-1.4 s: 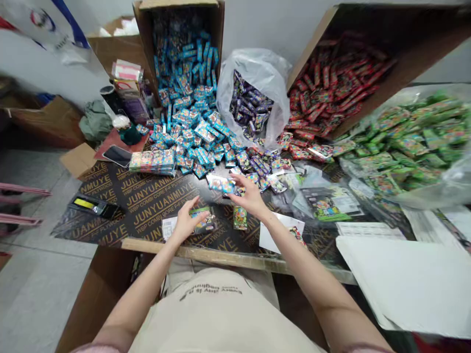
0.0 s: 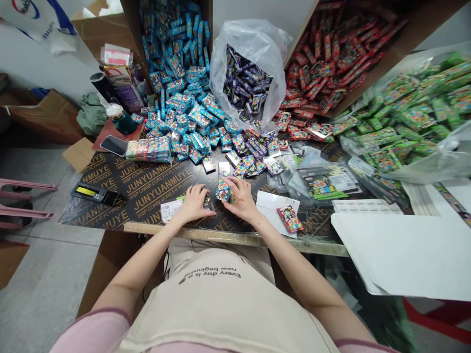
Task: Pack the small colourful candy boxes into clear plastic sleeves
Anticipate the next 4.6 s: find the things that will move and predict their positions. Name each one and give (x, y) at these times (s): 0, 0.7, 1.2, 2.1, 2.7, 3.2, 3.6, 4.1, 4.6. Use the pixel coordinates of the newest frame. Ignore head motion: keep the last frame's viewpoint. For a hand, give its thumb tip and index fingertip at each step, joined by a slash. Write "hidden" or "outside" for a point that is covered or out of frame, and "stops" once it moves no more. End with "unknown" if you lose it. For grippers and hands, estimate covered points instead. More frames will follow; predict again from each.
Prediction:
clear printed plastic sleeve: (180, 208) (182, 208) (181, 209) (182, 207) (183, 208) (182, 208) (182, 207) (188, 208) (205, 188)
blue candy box: (224, 190) (217, 204) (219, 209) (216, 207) (215, 205) (213, 204) (214, 206) (210, 208) (212, 182)
left hand: (214, 214)/(210, 194) (207, 206)/(210, 204) (209, 205)/(210, 206) (211, 204)/(211, 206) (210, 202)/(212, 205) (209, 201)/(210, 203) (209, 201)/(210, 204) (206, 202)/(210, 195) (210, 205)/(196, 179)
right hand: (225, 200)/(221, 179) (221, 215)/(214, 193) (225, 217)/(211, 195) (220, 219)/(213, 198) (221, 213)/(207, 193) (218, 212)/(209, 193) (217, 216)/(212, 196) (212, 220)/(208, 195) (221, 196)/(225, 177)

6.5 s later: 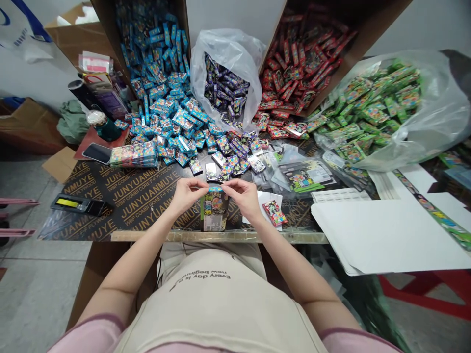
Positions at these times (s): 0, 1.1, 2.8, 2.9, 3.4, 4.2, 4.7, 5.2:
clear printed plastic sleeve: (214, 209) (200, 195) (132, 153) stops
clear printed plastic sleeve: hidden hidden (306, 168) (311, 174) (309, 174) (208, 212) (208, 202) (210, 208)
left hand: (210, 189)/(209, 190) (196, 202)/(198, 196) (146, 153)/(150, 155) (141, 155)/(151, 155) (163, 160)/(172, 161) (206, 214)/(219, 203) (182, 198)/(213, 196) unknown
right hand: (222, 186)/(222, 188) (236, 168)/(236, 165) (283, 180)/(304, 171) (280, 179)/(296, 174) (321, 173)/(314, 169) (212, 191)/(216, 181) (231, 182)/(238, 184) (217, 201)/(227, 196)

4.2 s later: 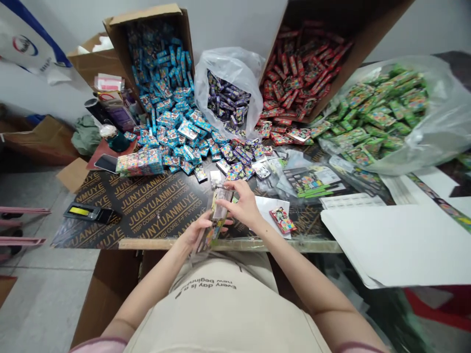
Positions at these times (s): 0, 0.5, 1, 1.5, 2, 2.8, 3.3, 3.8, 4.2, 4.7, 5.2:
clear printed plastic sleeve: (214, 220) (214, 209) (215, 215) (216, 221) (220, 220) (227, 208) (222, 214) (224, 219) (224, 219) (207, 213) (179, 213)
left hand: (212, 222)/(225, 210) (189, 206)/(219, 203) unknown
right hand: (217, 198)/(222, 188) (236, 189)/(243, 191) (223, 208)/(233, 203) (226, 222)/(230, 216) (225, 198)/(230, 181) (229, 204)/(228, 195) (239, 191)/(229, 198) (236, 203)/(234, 201) (233, 202)/(232, 202) (209, 191)/(204, 180) (196, 161)/(192, 156)

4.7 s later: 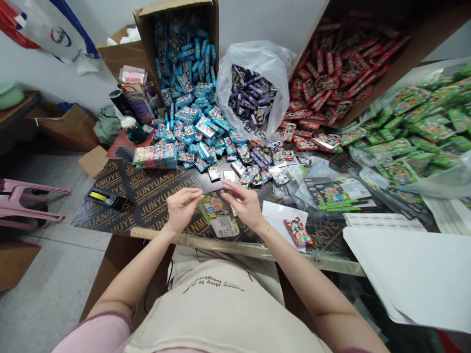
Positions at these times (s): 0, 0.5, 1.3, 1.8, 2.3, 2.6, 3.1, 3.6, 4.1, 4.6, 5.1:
clear printed plastic sleeve: (219, 214) (190, 209) (187, 211) (192, 211) (190, 209) (184, 214) (179, 216) (182, 214) (185, 211) (193, 217) (196, 216)
blue candy box: hidden (208, 151) (227, 208) (219, 215) (213, 207) (207, 212) (203, 217) (204, 208) (206, 208) (215, 217) (215, 215)
purple candy box: (214, 174) (214, 174) (214, 174) (214, 174) (214, 174) (212, 182) (215, 185) (222, 204) (228, 203) (230, 207) (233, 211)
left hand: (201, 196)/(202, 195) (174, 195)/(175, 197) (203, 227)/(209, 199) (205, 225)/(207, 192) (204, 221)/(203, 190) (198, 225)/(203, 201) (199, 225)/(205, 210) (203, 219)/(208, 208) (204, 219)/(209, 208) (211, 230)/(216, 197) (208, 230)/(209, 193)
right hand: (224, 192)/(220, 180) (212, 159)/(208, 154) (225, 217)/(224, 196) (218, 227)/(216, 201) (211, 183)/(218, 168) (207, 188)/(213, 173) (214, 198)/(213, 175) (220, 216)/(222, 189) (225, 211)/(227, 191) (218, 228)/(210, 201) (226, 222)/(217, 198)

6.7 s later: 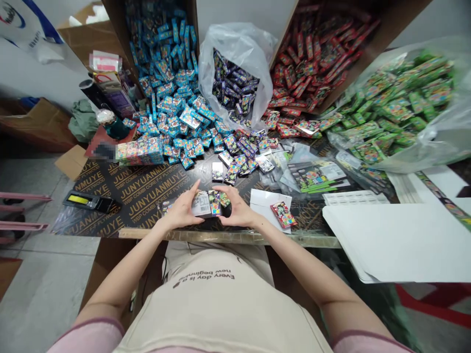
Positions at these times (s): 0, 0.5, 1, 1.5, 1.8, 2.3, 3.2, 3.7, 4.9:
clear printed plastic sleeve: (191, 204) (193, 200) (191, 207) (184, 211) (184, 211) (191, 207) (200, 213) (203, 213) (203, 203)
red candy box: hidden hidden (278, 134) (232, 198) (228, 195) (225, 200) hidden hidden hidden
green candy box: hidden hidden hidden hidden hidden hidden hidden (264, 166) (224, 196)
left hand: (200, 218)/(198, 180) (207, 209)/(204, 176) (207, 211)/(207, 187) (232, 198)/(227, 200) (225, 196)/(222, 197) (201, 218)/(203, 185) (206, 218)/(211, 197) (243, 193)/(237, 189) (210, 214)/(207, 183)
right hand: (219, 215)/(211, 189) (242, 173)/(241, 161) (280, 142)/(282, 126) (243, 201)/(235, 175) (223, 209)/(226, 178) (221, 215)/(221, 188) (362, 142)/(380, 132) (278, 179)/(272, 168) (226, 210)/(232, 180)

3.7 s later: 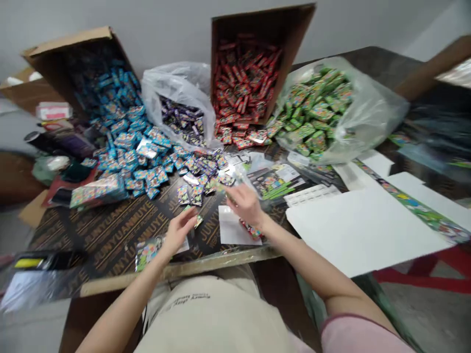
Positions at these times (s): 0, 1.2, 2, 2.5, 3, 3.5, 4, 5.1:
clear printed plastic sleeve: (157, 251) (156, 240) (173, 247) (173, 249) (179, 247) (183, 245) (180, 245) (171, 250)
green candy box: (215, 185) (178, 226) (180, 218) (179, 217) (182, 218) (187, 218) (185, 217) hidden
small white paper sheet: (237, 227) (237, 227) (237, 227) (237, 227) (237, 227) (237, 227) (230, 218) (213, 234)
left hand: (195, 219)/(195, 214) (172, 247)/(163, 214) (168, 217)/(169, 210) (174, 218)/(173, 214) (178, 223)/(179, 224) (180, 221)/(188, 218) (179, 219)/(187, 217) (176, 223)/(176, 227)
right hand: (230, 195)/(222, 186) (181, 241)/(184, 207) (189, 213)/(193, 197) (184, 214)/(186, 211) (199, 216)/(194, 211) (244, 207)/(243, 209) (249, 205)/(246, 206) (175, 216)/(183, 216)

